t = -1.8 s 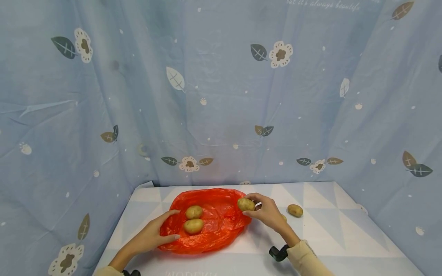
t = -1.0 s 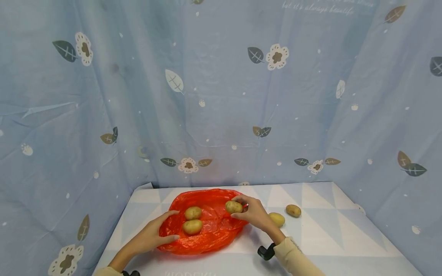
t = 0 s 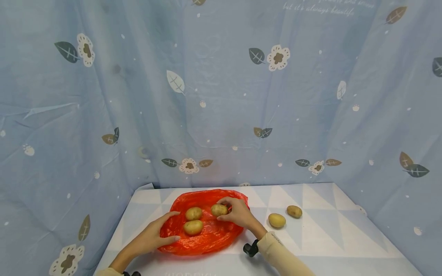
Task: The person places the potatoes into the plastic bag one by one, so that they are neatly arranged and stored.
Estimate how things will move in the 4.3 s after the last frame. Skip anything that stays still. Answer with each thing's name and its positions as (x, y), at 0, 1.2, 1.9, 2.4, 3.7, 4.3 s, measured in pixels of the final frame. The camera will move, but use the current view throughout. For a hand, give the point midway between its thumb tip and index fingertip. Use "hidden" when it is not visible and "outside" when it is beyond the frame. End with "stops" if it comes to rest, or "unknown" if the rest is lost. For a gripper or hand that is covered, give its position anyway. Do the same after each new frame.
right hand: (215, 212) (207, 215) (212, 206) (223, 203) (264, 211) (273, 218)

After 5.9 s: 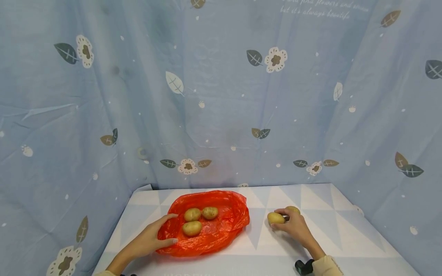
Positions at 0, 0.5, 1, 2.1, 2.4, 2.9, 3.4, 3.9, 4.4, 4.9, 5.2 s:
smooth yellow potato: (276, 219) (275, 217) (270, 215) (259, 211) (256, 211) (250, 210) (242, 210) (233, 210) (225, 215) (217, 220) (214, 221)
right hand: (271, 219) (271, 217) (266, 215) (255, 212) (251, 212) (245, 211) (238, 211) (227, 212) (219, 216) (212, 221) (208, 222)

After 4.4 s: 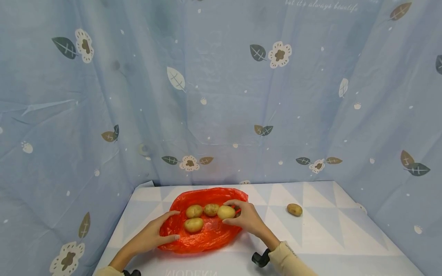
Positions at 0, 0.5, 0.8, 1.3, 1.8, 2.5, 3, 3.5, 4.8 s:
smooth yellow potato: (227, 212) (219, 218) (216, 218) (213, 221) stops
right hand: (221, 214) (214, 219) (210, 219) (207, 222) (206, 223) (209, 223) (219, 218) (238, 211) (285, 206)

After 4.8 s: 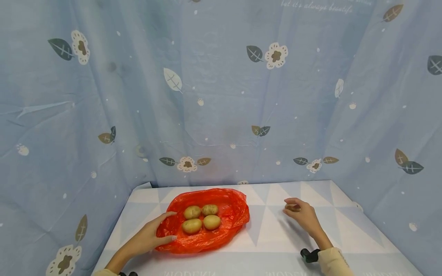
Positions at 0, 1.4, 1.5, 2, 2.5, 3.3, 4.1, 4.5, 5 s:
small brown potato: (292, 208) (292, 208) (292, 208) (293, 209) (294, 208) (284, 208) (275, 207) (270, 206) (266, 205)
right hand: (283, 206) (290, 208) (290, 209) (291, 209) (291, 209) (282, 209) (272, 208) (268, 207) (263, 206)

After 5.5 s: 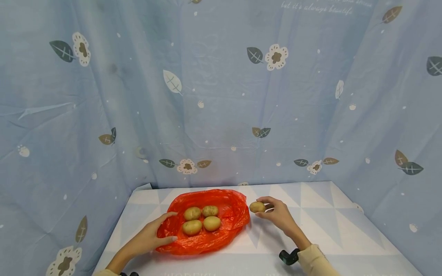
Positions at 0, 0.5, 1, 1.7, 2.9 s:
small brown potato: (257, 207) (247, 207) (237, 210) (229, 213) (227, 218)
right hand: (254, 208) (244, 209) (234, 211) (225, 215) (226, 214)

